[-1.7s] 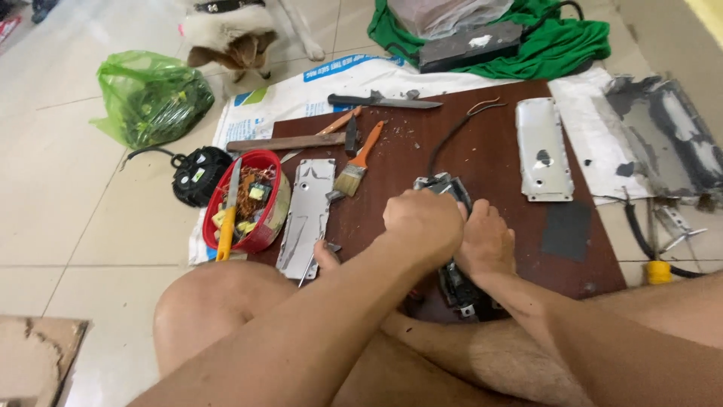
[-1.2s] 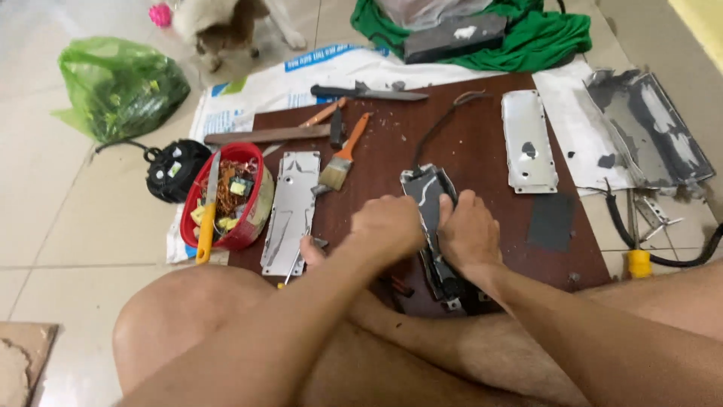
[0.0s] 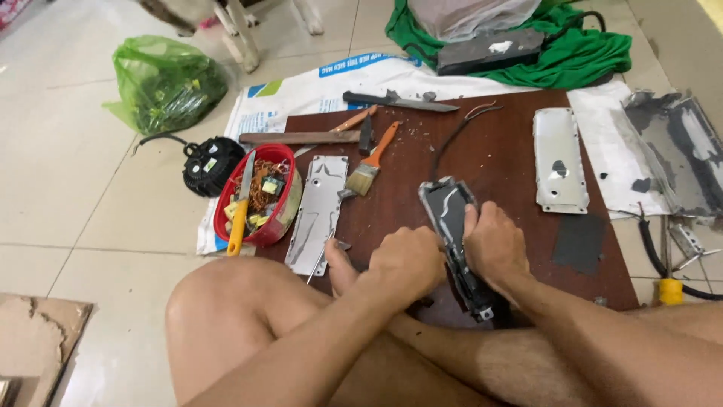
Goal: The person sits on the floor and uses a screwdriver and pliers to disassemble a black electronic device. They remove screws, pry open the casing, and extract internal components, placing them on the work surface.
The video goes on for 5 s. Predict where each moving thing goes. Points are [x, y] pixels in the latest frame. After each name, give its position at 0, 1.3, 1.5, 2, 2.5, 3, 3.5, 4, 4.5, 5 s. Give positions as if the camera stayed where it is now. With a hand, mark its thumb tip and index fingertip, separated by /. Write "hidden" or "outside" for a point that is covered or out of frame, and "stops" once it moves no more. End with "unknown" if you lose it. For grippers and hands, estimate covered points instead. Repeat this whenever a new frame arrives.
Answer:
left hand: [435, 258]/[430, 260] [424, 229]/[411, 226] [425, 234]/[416, 233] [420, 250]/[425, 252] [413, 253]/[417, 255] [449, 231]/[436, 239] [432, 246]/[420, 245] [418, 251]/[426, 252] [414, 258]/[421, 255] [424, 252]/[424, 251]
right hand: [470, 210]/[483, 223] [468, 214]/[481, 228] [461, 213]/[481, 229] [440, 227]/[474, 234] [445, 222]/[479, 232] [454, 219]/[480, 230] [461, 214]/[484, 217] [460, 211]/[483, 218] [455, 213]/[475, 223] [455, 221]/[479, 232]

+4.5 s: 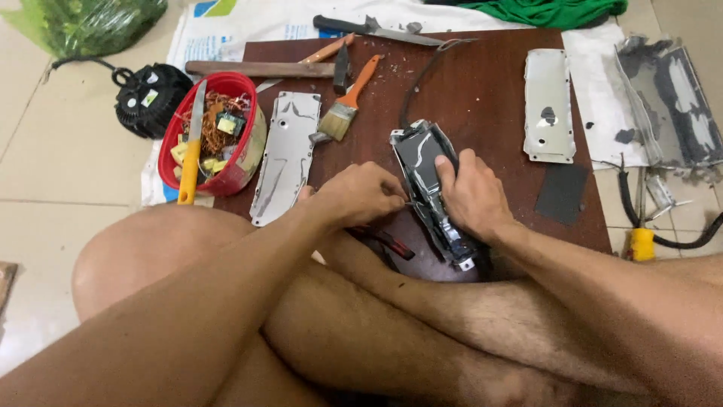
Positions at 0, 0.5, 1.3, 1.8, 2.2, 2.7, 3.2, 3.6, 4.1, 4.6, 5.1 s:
black electronic device with metal casing and cables: [436, 194] [438, 202] [439, 217] [438, 208] [439, 209] [435, 207] [439, 206] [439, 206] [433, 206] [437, 209] [439, 204]
left hand: [397, 206]/[403, 203] [408, 199]/[407, 200] [421, 153]/[419, 163] [392, 193]/[396, 194] [422, 161]/[412, 170] [400, 179]/[383, 180] [395, 194]/[398, 195] [399, 167]/[384, 164] [397, 161]/[381, 150] [411, 154]/[402, 143] [397, 157]/[385, 153]
right hand: [440, 162]/[459, 174] [439, 170]/[462, 183] [444, 178]/[461, 185] [444, 171]/[461, 186] [445, 175]/[460, 187] [445, 171]/[457, 188] [451, 169]/[466, 185] [452, 166]/[464, 185] [448, 171]/[462, 186] [446, 173]/[464, 185] [451, 166]/[462, 181]

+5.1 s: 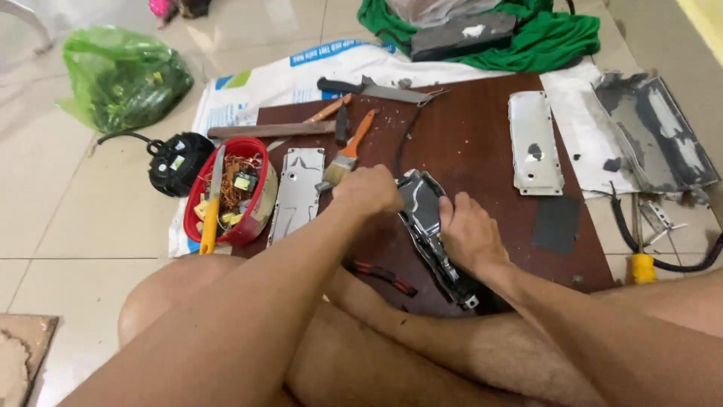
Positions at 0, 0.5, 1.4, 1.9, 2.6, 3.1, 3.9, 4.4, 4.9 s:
screwdriver with wrapped wooden handle: hidden [378, 214] hidden hidden hidden hidden [394, 224] [383, 232] [381, 237]
left hand: [388, 198]/[378, 194] [377, 215]/[382, 213] [394, 222]/[383, 218] [393, 228]/[392, 220] [394, 225]/[394, 230] [394, 208]/[386, 225] [394, 221]/[396, 226] [386, 233]/[392, 230] [387, 241]/[391, 236]
right hand: [442, 200]/[456, 213] [443, 198]/[455, 216] [441, 202]/[457, 219] [442, 203]/[457, 221] [450, 198]/[464, 213] [448, 200]/[460, 214] [451, 200]/[465, 216] [408, 216]/[440, 187] [410, 207]/[437, 187]

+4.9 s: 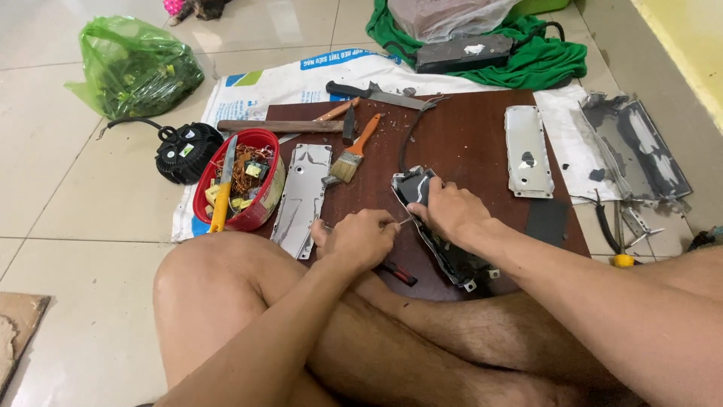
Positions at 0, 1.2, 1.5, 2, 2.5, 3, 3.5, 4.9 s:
screwdriver with wrapped wooden handle: [390, 226] [377, 211] [378, 223] [375, 213] hidden hidden hidden [398, 227]
left hand: [397, 229]/[399, 227] [378, 215]/[381, 212] [383, 229]/[384, 219] [372, 215]/[377, 212] [378, 210]/[377, 201] [388, 203]/[390, 204] [388, 199]/[387, 203] [397, 226]/[399, 226]
right hand: [414, 205]/[440, 190] [410, 208]/[420, 197] [399, 219]/[444, 192] [401, 224]/[434, 191] [400, 229]/[434, 194] [421, 191]/[446, 186] [422, 187]/[448, 187] [428, 197]/[453, 196]

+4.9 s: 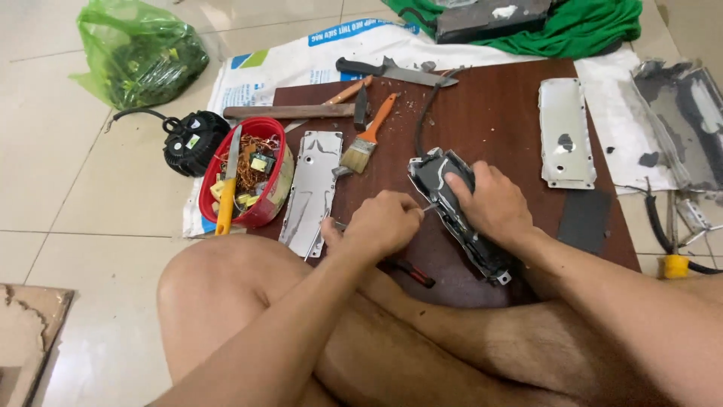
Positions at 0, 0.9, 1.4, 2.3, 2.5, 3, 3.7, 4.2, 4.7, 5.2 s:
black electronic device with metal casing and cables: [461, 216] [466, 194] [461, 196] [459, 199] [471, 199] [494, 212] [509, 205] [506, 201] [516, 194] [541, 192]
screwdriver with wrapped wooden handle: [416, 215] [422, 195] [426, 185] [406, 237] [367, 234] hidden hidden [396, 244] [395, 244] [434, 266]
left hand: [414, 214]/[417, 214] [458, 182]/[436, 197] [420, 200]/[424, 202] [414, 212]/[419, 212] [385, 202]/[390, 202] [391, 228]/[396, 236] [419, 221]/[414, 219] [409, 228]/[409, 228] [408, 218]/[408, 212] [397, 222]/[383, 218]
right hand: [449, 181]/[476, 178] [463, 173]/[490, 181] [470, 174]/[496, 184] [430, 230]/[473, 176] [477, 236]/[475, 171] [453, 257]/[447, 179] [444, 239]/[468, 177] [455, 233]/[470, 173] [462, 224]/[491, 163] [484, 216]/[529, 158]

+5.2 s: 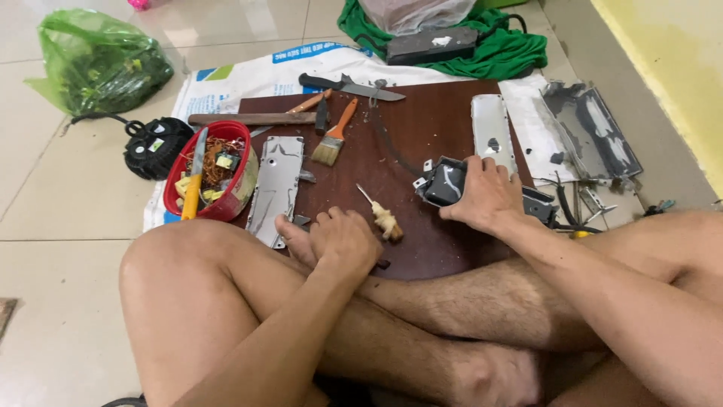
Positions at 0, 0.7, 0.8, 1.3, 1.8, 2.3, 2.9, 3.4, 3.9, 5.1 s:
black electronic device with metal casing and cables: [483, 194] [486, 192] [483, 190] [483, 185] [488, 182] [490, 186] [501, 185] [496, 178] [484, 201] [482, 209]
red and black handled pliers: [375, 261] [352, 217] [351, 209] [350, 187] [381, 205] [397, 207] [418, 218] [414, 205] [326, 198] [333, 188]
left hand: [362, 222]/[350, 221] [386, 250]/[375, 230] [367, 229]/[352, 216] [345, 202]/[343, 197] [384, 217]/[366, 205] [391, 214]/[374, 204] [418, 235]/[402, 234] [404, 224]/[390, 214] [322, 195]/[309, 190] [354, 209]/[346, 204]
right hand: [438, 216]/[472, 167] [435, 210]/[474, 161] [434, 211]/[475, 161] [442, 208]/[472, 159] [451, 202]/[475, 155] [442, 206]/[475, 157] [440, 203]/[477, 153] [456, 188]/[489, 145] [451, 226]/[462, 177] [435, 229]/[449, 180]

